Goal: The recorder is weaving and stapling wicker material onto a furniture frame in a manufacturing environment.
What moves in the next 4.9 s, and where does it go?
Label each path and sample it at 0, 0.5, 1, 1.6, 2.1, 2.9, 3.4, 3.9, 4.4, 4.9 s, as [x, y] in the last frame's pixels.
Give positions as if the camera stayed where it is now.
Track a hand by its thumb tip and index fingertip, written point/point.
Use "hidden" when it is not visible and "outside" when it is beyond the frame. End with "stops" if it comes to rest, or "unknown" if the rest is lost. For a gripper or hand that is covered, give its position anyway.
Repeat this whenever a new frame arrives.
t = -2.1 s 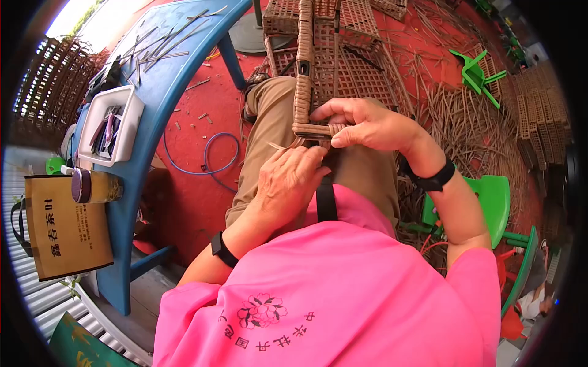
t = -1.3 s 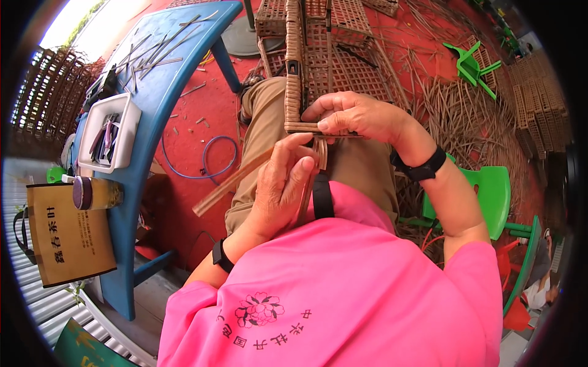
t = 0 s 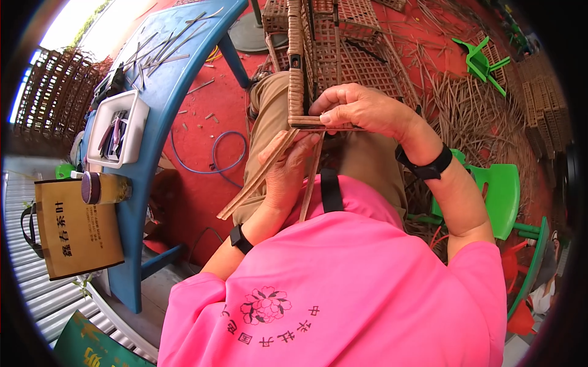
woven wicker furniture frame: [306, 62] [306, 62] [307, 61] [305, 62] [305, 62] [309, 54] [306, 45] [304, 41] [332, 49] [323, 61]
long flat wicker strip: [257, 176] [254, 175] [253, 177] [263, 218] [262, 203] [262, 178] stops
left hand: [312, 141]/[312, 131] [311, 139]/[309, 132] [255, 109]/[267, 111] [305, 151]/[306, 148] [315, 146]/[305, 139] [323, 111]/[315, 108] [324, 109]/[317, 104] [311, 120]/[306, 102] [296, 108]/[290, 105] [302, 116]/[293, 113]
right hand: [323, 120]/[311, 117] [321, 119]/[310, 113] [323, 121]/[309, 118] [322, 119]/[311, 118] [324, 121]/[316, 123] [343, 93]/[335, 88] [327, 125]/[334, 115] [321, 122]/[337, 111] [447, 161]/[459, 161] [455, 192]/[462, 196]

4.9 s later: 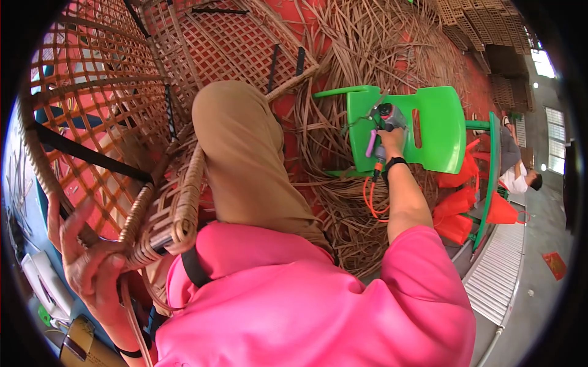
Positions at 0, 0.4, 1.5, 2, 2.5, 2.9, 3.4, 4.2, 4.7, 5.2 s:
woven wicker furniture frame: [101, 133] [81, 123] [58, 144] [55, 142] [59, 148] [56, 137] [85, 94] [101, 114] [85, 124] [80, 92]
gray pneumatic staple gun: [389, 127] [413, 138] [203, 366] [178, 363] outside outside [403, 176] [393, 124] [388, 131] [388, 131]
pink-handled shears: [372, 138] [372, 138] [372, 138] [372, 138] [372, 138] [372, 138] [372, 138] [372, 138] [374, 143] [386, 138]
left hand: [119, 257]/[114, 243] [128, 257]/[116, 240] [133, 230]/[129, 222] [132, 230]/[131, 218] [129, 230]/[129, 221] [126, 228]/[122, 215] [135, 252]/[117, 232] [124, 267]/[115, 252] [133, 263]/[117, 250] [123, 252]/[114, 243]
right hand: [380, 129]/[391, 129] [411, 132]/[423, 127] [263, 363]/[259, 341] [246, 362]/[242, 332] [226, 359]/[230, 342] [247, 351]/[240, 315] [393, 178]/[405, 155] [373, 132]/[383, 128] [372, 146]/[374, 152] [389, 150]/[392, 144]

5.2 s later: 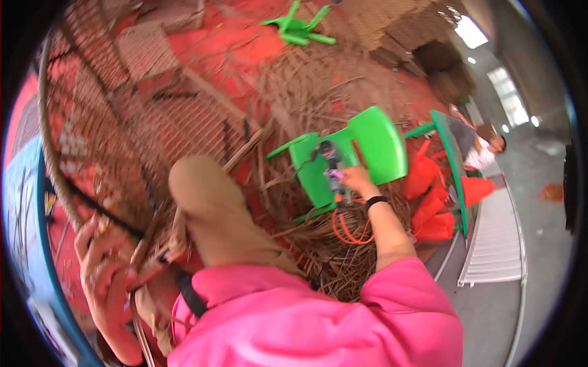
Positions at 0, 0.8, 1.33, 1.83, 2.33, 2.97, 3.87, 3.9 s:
woven wicker furniture frame: [96, 156] [101, 120] [79, 112] [79, 122] [80, 252] [80, 231] stops
pink-handled shears: [334, 172] [344, 137] [131, 291] [145, 292] [174, 294] [157, 269] [161, 261] [160, 260]
short flat wicker strip: [174, 314] [174, 314] [174, 314] [174, 314] [174, 314] [165, 309] [159, 318] [159, 319]
left hand: [133, 276]/[125, 270] [129, 271]/[120, 251] [117, 346]/[107, 290] [154, 342]/[111, 273] [75, 310]/[70, 295] [125, 269]/[125, 262] stops
right hand: [341, 182]/[342, 176] [343, 167]/[336, 157] [185, 349]/[155, 298] outside/[139, 324] [218, 315]/[180, 217] [209, 260]/[163, 217] [201, 254]/[177, 228] [201, 255]/[176, 228]

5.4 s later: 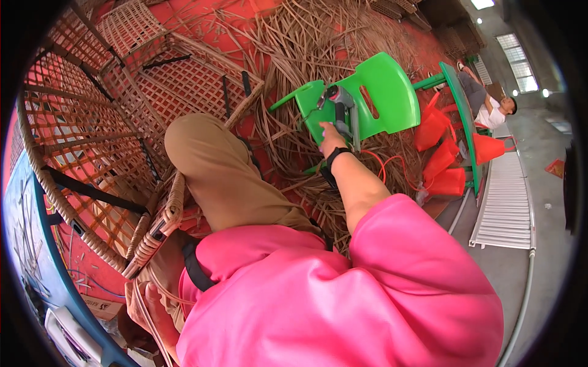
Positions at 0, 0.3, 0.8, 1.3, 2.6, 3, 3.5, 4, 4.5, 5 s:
woven wicker furniture frame: [92, 156] [93, 158] [109, 204] [94, 229] [80, 216] [80, 208] [84, 196] [55, 172] [75, 207] [78, 216]
pink-handled shears: hidden [333, 126] [318, 123] [331, 130] stops
long flat wicker strip: [151, 323] [152, 323] [156, 337] [120, 350] outside hidden outside hidden hidden hidden
left hand: [146, 282]/[149, 287] [147, 279]/[149, 282] [180, 278]/[167, 277] [158, 278]/[143, 273] [159, 253]/[131, 242] [154, 246]/[135, 231] [160, 236]/[140, 228] [161, 243]/[139, 231] [157, 239]/[134, 239] [161, 244]/[137, 245]
right hand: [321, 123]/[324, 134] [327, 129]/[335, 139] [312, 126]/[331, 124] [327, 96]/[337, 94] [162, 314]/[167, 308] [134, 321]/[148, 324] [144, 325]/[160, 325] [146, 329]/[160, 326] [114, 332]/[128, 326] [86, 315]/[95, 304]

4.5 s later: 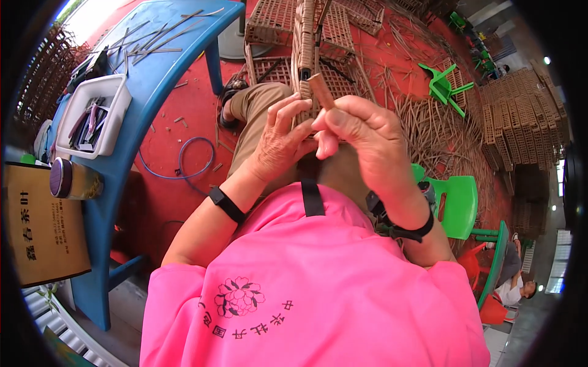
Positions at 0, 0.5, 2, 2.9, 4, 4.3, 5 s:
woven wicker furniture frame: [308, 66] [306, 70] [301, 76] [302, 80] [308, 85] [308, 88] [303, 72]
long flat wicker strip: [323, 95] [330, 83] hidden [305, 85] [298, 92] [299, 91] [303, 97]
short flat wicker strip: hidden hidden hidden hidden [305, 180] [308, 170] [305, 152]
left hand: [314, 141]/[318, 121] [318, 144]/[318, 125] [310, 148]/[314, 128] [308, 163]/[302, 151] [310, 150]/[311, 158] [303, 158]/[308, 153] [300, 155]/[302, 156]
right hand: [331, 111]/[316, 127] [328, 84]/[321, 94] [317, 136]/[321, 114] [318, 137]/[303, 125] [314, 138]/[314, 135] [312, 135]/[313, 140] [311, 137]/[314, 141]

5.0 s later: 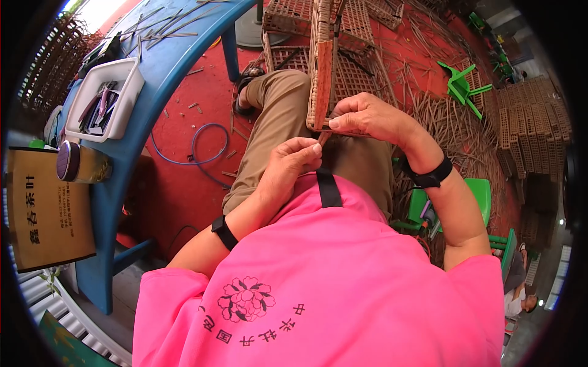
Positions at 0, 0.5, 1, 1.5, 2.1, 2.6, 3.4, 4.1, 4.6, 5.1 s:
woven wicker furniture frame: [323, 60] [324, 62] [327, 56] [329, 62] [328, 66] [328, 67] [328, 66] [328, 67] [328, 68] [347, 21]
long flat wicker strip: [322, 84] [320, 88] [319, 88] [312, 81] [303, 74] [316, 104] [332, 100] [328, 120] hidden hidden
short flat wicker strip: [322, 142] [322, 138] [323, 136] [319, 135] [312, 133] [324, 98] [282, 107] [250, 116] [254, 114] hidden
left hand: [316, 145]/[318, 146] [318, 141]/[318, 137] [318, 143]/[322, 138] [323, 131]/[326, 117] [294, 136]/[290, 132] [316, 87]/[319, 80] [311, 126]/[312, 107] [320, 134]/[323, 116] [324, 131]/[329, 115] [307, 130]/[315, 114]
right hand: [330, 126]/[332, 131] [330, 125]/[333, 130] [335, 127]/[333, 129] [333, 128]/[334, 132] [329, 128]/[333, 133] [335, 113]/[329, 116] [325, 103]/[327, 109] [315, 115]/[318, 113] [337, 112]/[327, 98] [313, 131]/[314, 121]

